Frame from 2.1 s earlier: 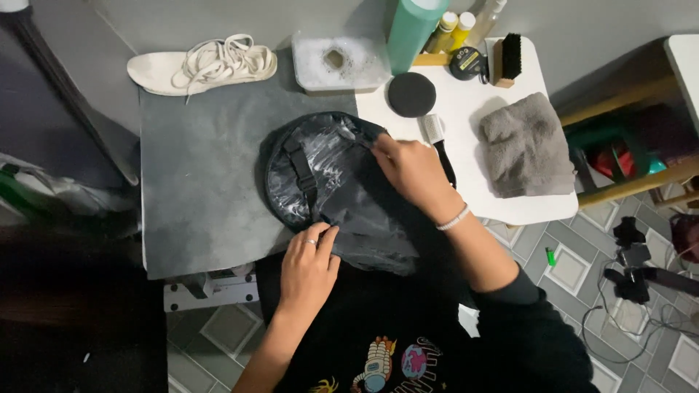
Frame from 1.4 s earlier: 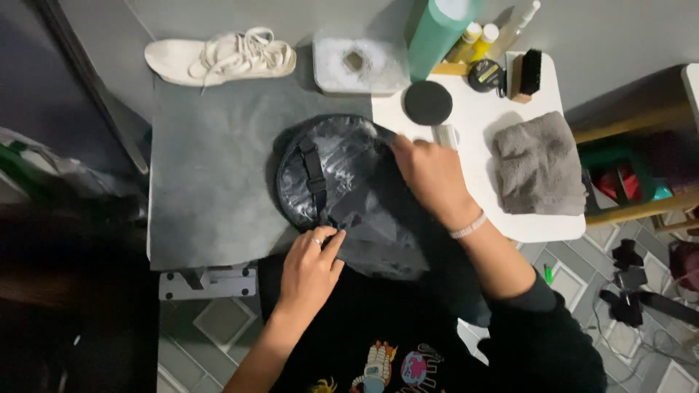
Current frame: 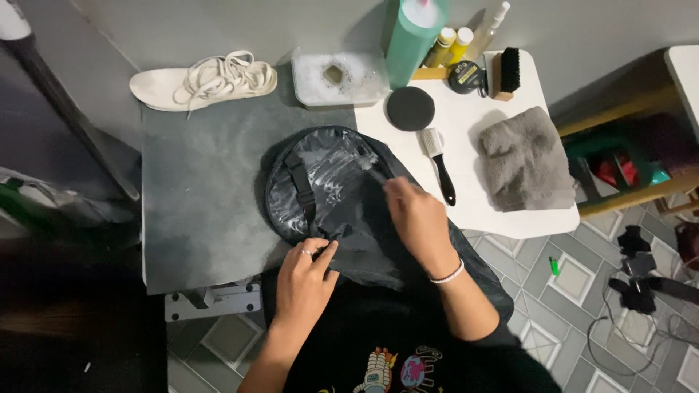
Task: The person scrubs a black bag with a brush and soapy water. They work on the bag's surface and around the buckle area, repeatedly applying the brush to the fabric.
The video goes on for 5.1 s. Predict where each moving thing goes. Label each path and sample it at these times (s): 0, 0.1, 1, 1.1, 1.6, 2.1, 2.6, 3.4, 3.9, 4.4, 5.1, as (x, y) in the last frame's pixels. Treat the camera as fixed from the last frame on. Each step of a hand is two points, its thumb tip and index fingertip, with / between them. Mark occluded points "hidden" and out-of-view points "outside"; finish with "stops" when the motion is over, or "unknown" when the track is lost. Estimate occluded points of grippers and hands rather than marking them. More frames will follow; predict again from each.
small clear toothbrush: (378, 176) (382, 179) (366, 174) (375, 161) (366, 157) (364, 156) (354, 166) (354, 162) (368, 156) (366, 171) (368, 179)
right hand: (388, 193)/(392, 191) (390, 194)/(397, 198) (377, 187)/(377, 186) (383, 172)/(386, 172) (374, 167)/(374, 167) (371, 168)/(371, 167) (361, 175)/(363, 174) (365, 170)/(366, 169) (374, 169)/(376, 170) (374, 177)/(375, 178) (377, 190)/(381, 191)

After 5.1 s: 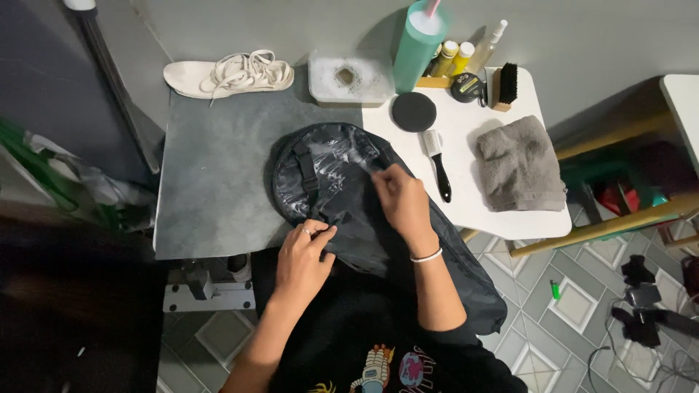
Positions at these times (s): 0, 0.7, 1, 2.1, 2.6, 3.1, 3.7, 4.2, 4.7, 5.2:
small clear toothbrush: (368, 169) (379, 176) (381, 176) (380, 175) (377, 177) (376, 181) (382, 169) (384, 175) (375, 168) (369, 159)
left hand: (328, 253)/(333, 231) (329, 252)/(333, 230) (329, 253)/(333, 231) (327, 253)/(332, 232) (327, 254)/(332, 231) (328, 254)/(333, 232) (319, 116)/(318, 111) (307, 128)/(310, 121) (307, 128)/(307, 125) (304, 129)/(304, 127)
right hand: (376, 179)/(379, 181) (385, 188)/(387, 188) (388, 188)/(390, 191) (387, 189)/(390, 189) (383, 189)/(385, 193) (381, 190)/(384, 193) (390, 180)/(392, 181) (386, 184)/(385, 182) (381, 177)/(380, 177) (376, 167)/(378, 167)

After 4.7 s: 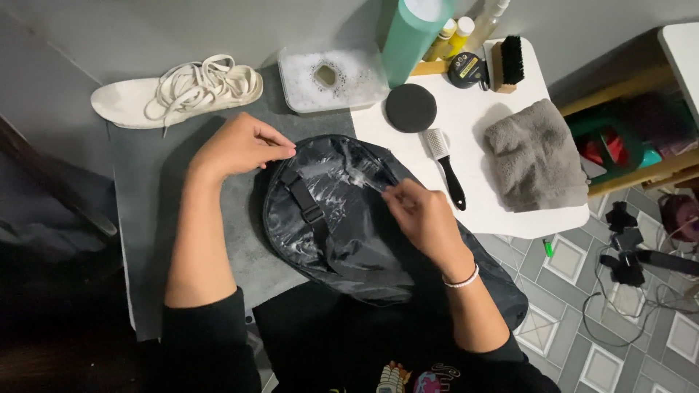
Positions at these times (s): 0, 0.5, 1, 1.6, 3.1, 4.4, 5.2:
small clear toothbrush: (378, 189) (370, 179) (364, 173) (366, 166) (367, 174) (378, 179) (381, 185)
right hand: (386, 199)/(385, 198) (380, 189)/(381, 187) (374, 182)/(375, 182) (374, 179)/(373, 176) (370, 179)/(372, 182) (381, 181)/(381, 179) (389, 196)/(386, 190)

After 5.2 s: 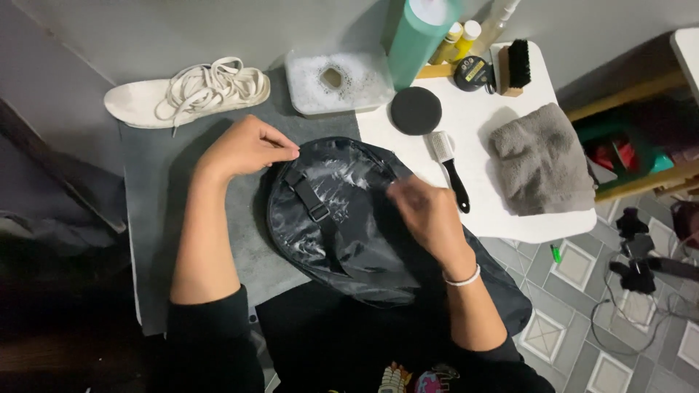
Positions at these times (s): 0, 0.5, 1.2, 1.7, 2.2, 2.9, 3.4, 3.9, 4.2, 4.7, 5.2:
small clear toothbrush: (386, 187) (387, 195) (389, 192) (374, 165) (375, 162) (394, 187) (392, 191) (384, 193) (362, 177) (352, 177) (350, 182)
right hand: (393, 198)/(391, 192) (389, 202)/(394, 201) (396, 203)/(398, 203) (390, 181)/(392, 181) (389, 172)/(390, 175) (410, 203)/(410, 201) (405, 206)/(406, 206) (401, 206)/(400, 206) (371, 186)/(369, 185) (367, 190)/(368, 188) (365, 196)/(366, 195)

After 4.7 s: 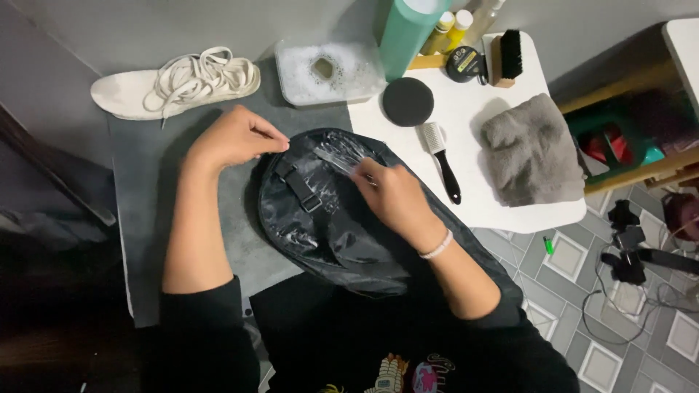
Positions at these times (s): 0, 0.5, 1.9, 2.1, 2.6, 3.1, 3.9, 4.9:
small clear toothbrush: (343, 167) (341, 172) (344, 198) (336, 197) (327, 200) (326, 203) (355, 207) (368, 198)
right hand: (358, 180)/(359, 178) (356, 186)/(357, 185) (362, 214)/(362, 214) (350, 215)/(350, 212) (343, 217)/(343, 215) (337, 217)/(338, 214) (372, 226)/(370, 221) (387, 217)/(387, 215)

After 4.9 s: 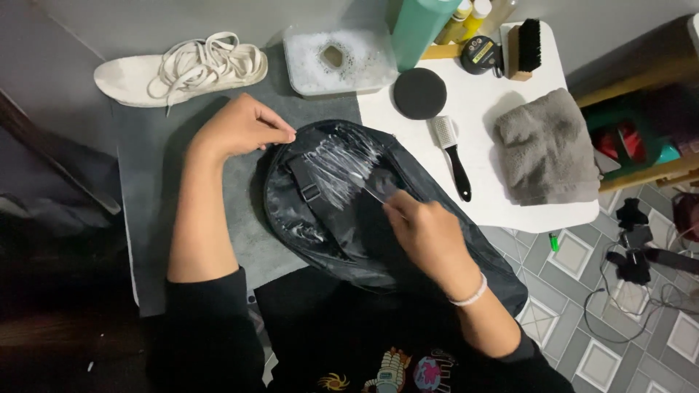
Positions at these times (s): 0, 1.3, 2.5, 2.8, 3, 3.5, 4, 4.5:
small clear toothbrush: (375, 193) (373, 166) (363, 203) (375, 201) (394, 179) (349, 207) (370, 174) (368, 149)
right hand: (394, 213)/(394, 211) (384, 177)/(384, 177) (377, 221)/(385, 224) (387, 222)/(390, 218) (407, 199)/(409, 199) (361, 221)/(370, 226) (380, 191)/(385, 191) (381, 166)/(383, 163)

